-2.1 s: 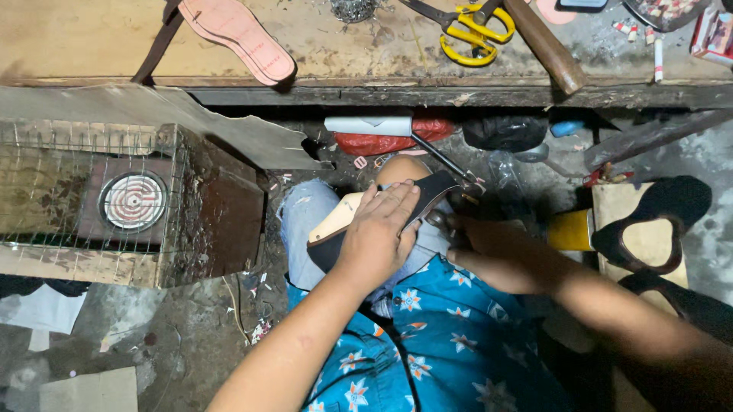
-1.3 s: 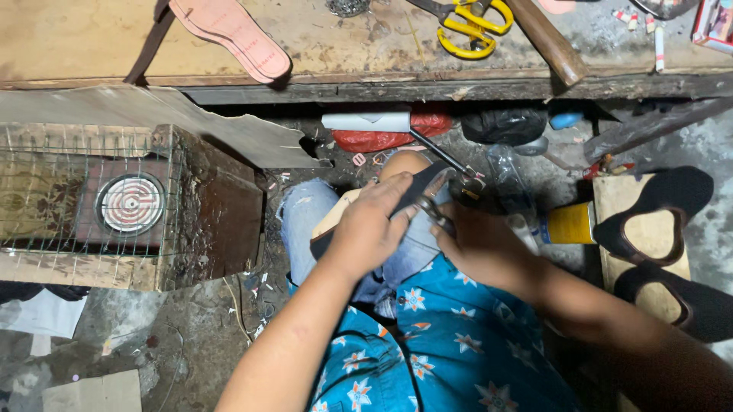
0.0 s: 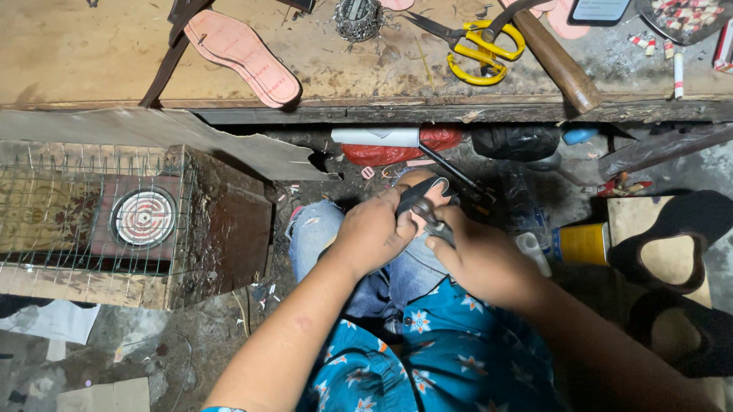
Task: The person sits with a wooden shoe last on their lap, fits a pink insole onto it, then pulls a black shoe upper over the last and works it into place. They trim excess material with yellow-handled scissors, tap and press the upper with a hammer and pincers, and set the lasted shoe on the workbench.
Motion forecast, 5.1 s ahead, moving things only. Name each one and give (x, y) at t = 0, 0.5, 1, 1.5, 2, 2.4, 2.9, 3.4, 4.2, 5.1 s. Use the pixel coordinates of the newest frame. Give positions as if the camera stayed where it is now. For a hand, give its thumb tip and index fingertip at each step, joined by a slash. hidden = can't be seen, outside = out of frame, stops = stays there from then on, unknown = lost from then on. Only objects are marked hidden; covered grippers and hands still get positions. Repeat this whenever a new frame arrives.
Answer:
wooden shoe last with black upper and pink insole: (401, 211) (393, 204) (381, 223) (397, 251) (368, 227) (337, 237) (332, 252) (338, 258) (344, 244) (336, 241)
metal lasting pincers: (433, 222) (475, 217) (474, 196) (454, 310) (393, 241) (309, 252) (357, 290) (352, 284) (336, 272) (343, 277)
left hand: (407, 218)/(403, 195) (401, 206)/(389, 159) (387, 236)/(371, 196) (411, 290)/(403, 250) (364, 231)/(347, 207) (289, 263)/(285, 243) (296, 288)/(304, 257) (305, 306)/(310, 276) (305, 269)/(312, 246) (300, 296)/(300, 243)
right hand: (432, 245)/(440, 220) (446, 239)/(461, 206) (449, 224)/(453, 195) (461, 318)/(430, 299) (376, 250)/(389, 228) (321, 273)/(334, 252) (364, 318)/(363, 291) (359, 309)/(365, 289) (359, 294)/(358, 279) (356, 290)/(347, 265)

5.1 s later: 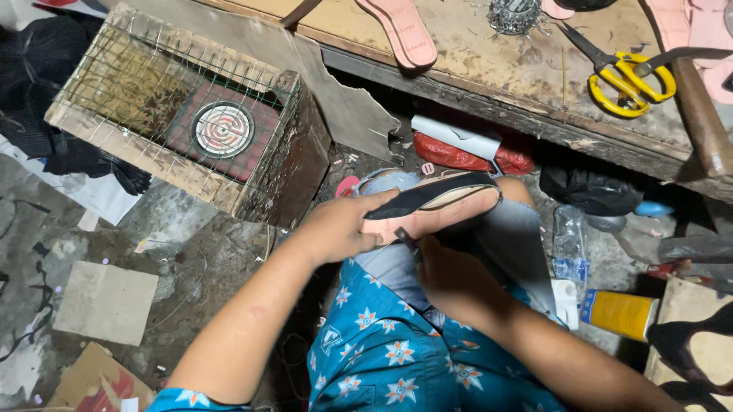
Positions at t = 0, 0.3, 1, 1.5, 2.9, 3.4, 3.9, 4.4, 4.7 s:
wooden shoe last with black upper and pink insole: (426, 206) (409, 201) (376, 222) (377, 200) (372, 201) (377, 209) (400, 231) (470, 187) (478, 209)
metal lasting pincers: (410, 244) (514, 163) (431, 213) (491, 233) (451, 223) (466, 235) (470, 227) (560, 227) (545, 240)
left hand: (375, 243)/(390, 196) (350, 190)/(346, 172) (371, 227)/(375, 212) (362, 222)/(373, 181) (347, 188)/(366, 181) (369, 237)/(379, 196) (353, 223)/(347, 204) (471, 209)/(458, 171) (495, 223)/(501, 186)
right hand: (419, 260)/(417, 235) (491, 173)/(505, 168) (408, 255)/(414, 230) (476, 258)/(494, 225) (432, 235)/(422, 228) (432, 254)/(436, 251) (443, 269)/(435, 247) (541, 240)/(533, 220) (531, 259)/(535, 228)

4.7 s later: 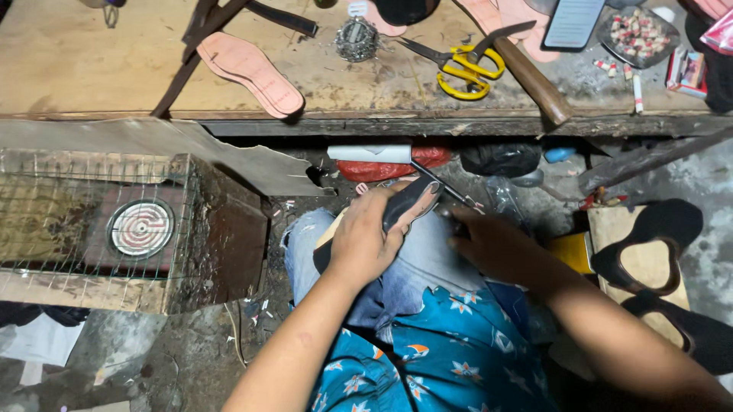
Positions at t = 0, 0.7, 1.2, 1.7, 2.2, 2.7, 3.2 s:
metal lasting pincers: (457, 223) (429, 218) (426, 232) (440, 225) (435, 210) (439, 214) (435, 206)
left hand: (404, 226)/(395, 192) (409, 223)/(410, 183) (405, 222)/(410, 188) (413, 229)/(411, 193) (409, 214)/(414, 182) (416, 214)/(417, 180) (410, 201)/(413, 171)
right hand: (451, 245)/(446, 215) (425, 230)/(429, 212) (424, 260)/(438, 240) (444, 244)/(445, 225) (431, 238)/(434, 217) (436, 239)/(443, 220) (433, 219)/(434, 201)

